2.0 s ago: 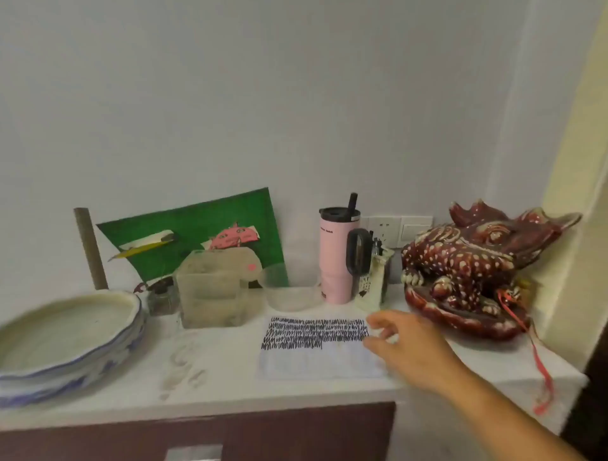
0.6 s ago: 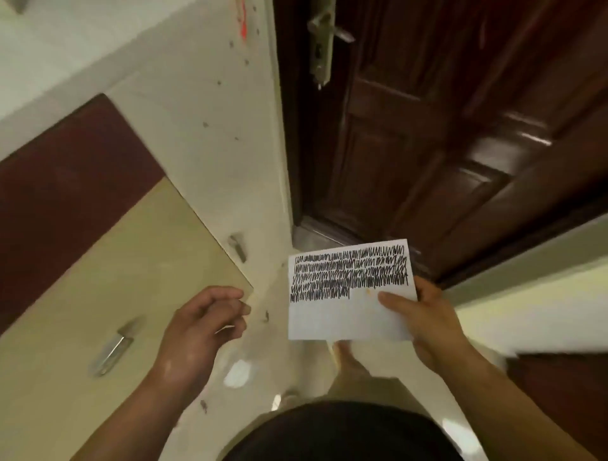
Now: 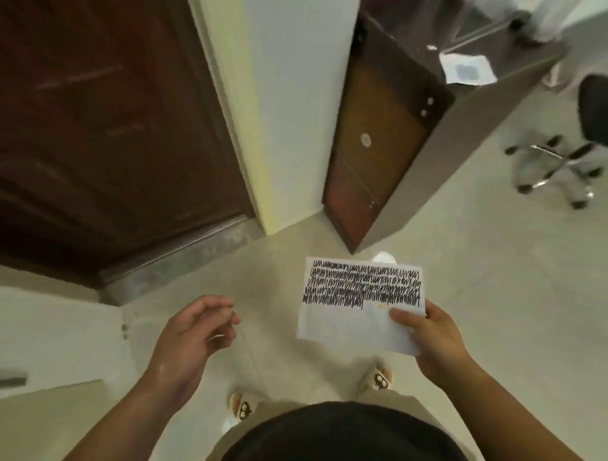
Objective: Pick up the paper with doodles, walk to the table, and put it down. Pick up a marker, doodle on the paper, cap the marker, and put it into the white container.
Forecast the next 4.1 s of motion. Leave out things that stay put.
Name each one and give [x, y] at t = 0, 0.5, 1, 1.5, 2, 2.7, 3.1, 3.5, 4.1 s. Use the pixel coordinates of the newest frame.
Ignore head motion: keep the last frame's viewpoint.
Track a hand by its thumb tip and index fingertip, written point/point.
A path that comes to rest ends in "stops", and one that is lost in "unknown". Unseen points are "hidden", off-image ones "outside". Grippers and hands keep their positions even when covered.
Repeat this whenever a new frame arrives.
white paper with black doodles: [362, 304] [567, 281] outside outside outside outside outside outside outside
left hand: [224, 311]/[234, 307] [499, 218]/[520, 217] outside outside outside outside outside outside outside
right hand: [391, 312]/[393, 297] outside outside outside outside outside outside outside outside

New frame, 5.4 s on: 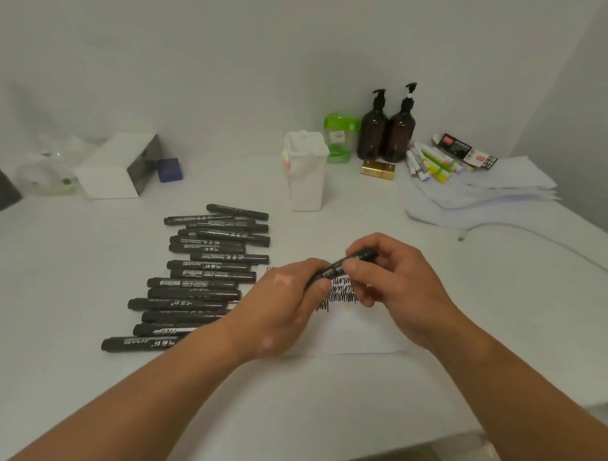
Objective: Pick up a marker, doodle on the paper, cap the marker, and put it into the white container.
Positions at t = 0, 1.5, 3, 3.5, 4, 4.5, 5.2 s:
black marker: [334, 269] [391, 252] [381, 260] [398, 237] [374, 252] [354, 264] [343, 257]
left hand: [327, 279]/[333, 275] [345, 304]/[329, 272] [347, 302]/[333, 261] [312, 273]/[319, 245] [325, 280]/[324, 262] [326, 254]/[326, 269] [327, 256]/[321, 254]
right hand: [342, 265]/[346, 261] [365, 256]/[365, 261] [359, 272]/[360, 275] [372, 249]/[377, 240] [381, 248]/[377, 251] [357, 269]/[361, 261] [353, 262]/[353, 261]

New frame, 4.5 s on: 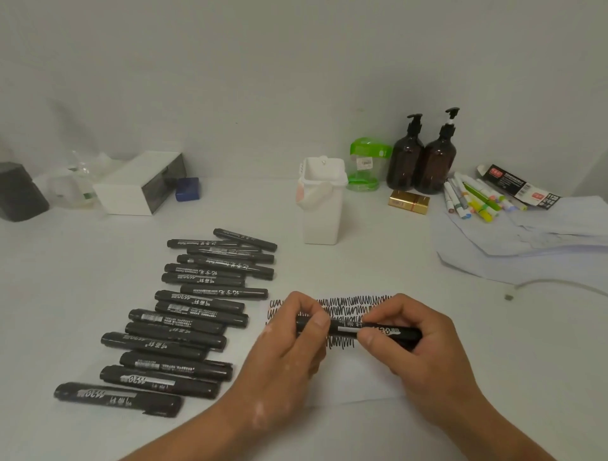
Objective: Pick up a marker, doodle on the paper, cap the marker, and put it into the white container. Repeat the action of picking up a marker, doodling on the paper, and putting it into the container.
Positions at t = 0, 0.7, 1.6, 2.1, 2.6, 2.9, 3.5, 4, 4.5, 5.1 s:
black marker: [356, 330] [343, 320] [357, 100] [309, 169] [310, 177] hidden hidden hidden hidden hidden
black marker: [118, 399] [118, 399] [118, 399] [118, 399] [118, 399] [118, 399] [118, 399] [205, 336] [265, 297] [364, 309]
left hand: [323, 312]/[322, 331] [321, 317]/[317, 310] [305, 302]/[311, 303] [299, 307]/[307, 306] [303, 310]/[309, 308] [265, 320]/[268, 323] [186, 390]/[199, 371] [225, 334]/[228, 325] [273, 294]/[279, 287] [356, 323]/[358, 326]
right hand: [360, 337]/[366, 328] [356, 327]/[355, 325] [379, 64]/[380, 71] [312, 169]/[321, 186] [326, 166]/[342, 196] [355, 321]/[362, 334] [352, 368]/[352, 357] [361, 358]/[362, 350] [346, 334]/[347, 334] [352, 312]/[358, 313]

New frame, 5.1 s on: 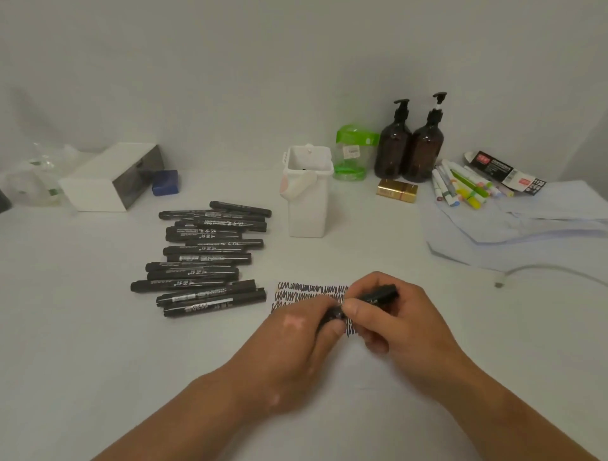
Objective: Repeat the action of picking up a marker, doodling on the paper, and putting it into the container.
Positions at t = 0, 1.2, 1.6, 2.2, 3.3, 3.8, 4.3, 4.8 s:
black marker: [351, 306] [402, 318] [399, 325] [404, 315] [362, 289] [334, 302] [331, 289] [314, 284]
left hand: [345, 319]/[347, 322] [360, 382]/[343, 310] [359, 384]/[342, 309] [360, 383]/[344, 310] [316, 309]/[322, 291] [302, 286]/[297, 305] [313, 294]/[306, 274] [311, 291]/[325, 284]
right hand: [340, 309]/[346, 309] [370, 326]/[372, 323] [366, 334]/[368, 330] [372, 322]/[377, 324] [368, 282]/[357, 285] [337, 302]/[336, 300] [349, 291]/[353, 293] [338, 289]/[334, 265]

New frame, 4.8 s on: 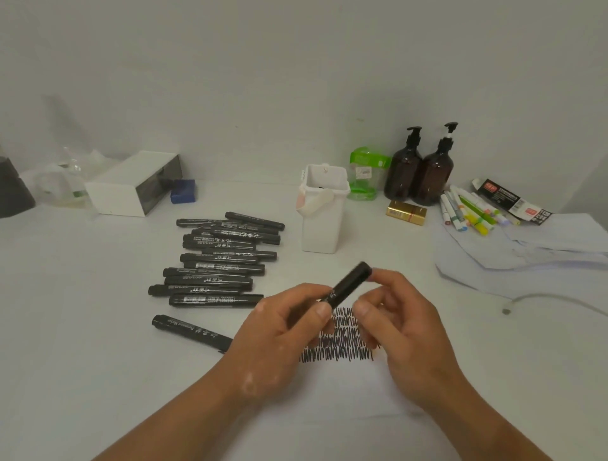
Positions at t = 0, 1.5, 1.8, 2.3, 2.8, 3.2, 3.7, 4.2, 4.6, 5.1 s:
black marker: [334, 298] [322, 182] hidden hidden hidden hidden hidden hidden hidden hidden
black marker: [199, 335] [199, 335] [199, 335] [199, 335] [191, 336] [276, 322] [328, 326] [356, 340] [362, 347] [431, 306]
left hand: [329, 305]/[342, 299] [322, 310]/[325, 316] [324, 313]/[327, 319] [303, 306]/[310, 312] [198, 343]/[214, 332] [277, 309]/[276, 297] [298, 332]/[311, 316] [349, 355]/[335, 361] [358, 361]/[334, 365] [341, 380]/[332, 321]
right hand: [356, 305]/[353, 281] [333, 177]/[335, 191] [342, 170]/[340, 186] [382, 305]/[374, 308] [356, 353]/[348, 348] [337, 349]/[341, 339] [349, 335]/[352, 323] [332, 343]/[345, 345] [338, 351]/[353, 353] [416, 302]/[399, 296]

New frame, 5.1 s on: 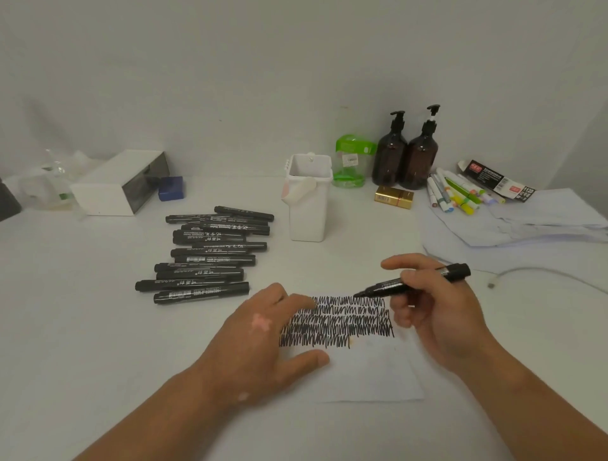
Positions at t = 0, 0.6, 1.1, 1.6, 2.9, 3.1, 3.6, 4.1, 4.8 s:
black marker: [413, 281] [401, 322] [399, 324] [406, 320] [334, 303] [317, 307] [319, 307] [318, 297] [306, 304]
left hand: [330, 357]/[321, 303] [336, 368]/[324, 309] [336, 365]/[324, 308] [337, 366]/[325, 309] [301, 310]/[306, 302] [288, 296]/[289, 307] [290, 288]/[281, 312] [301, 297]/[291, 292] [304, 307]/[313, 297]
right hand: [400, 279]/[383, 275] [374, 331]/[372, 324] [372, 332]/[372, 326] [376, 329]/[378, 328] [342, 300]/[336, 292] [328, 308]/[326, 305] [321, 310]/[330, 305] [323, 301]/[330, 301] [334, 292]/[327, 277]

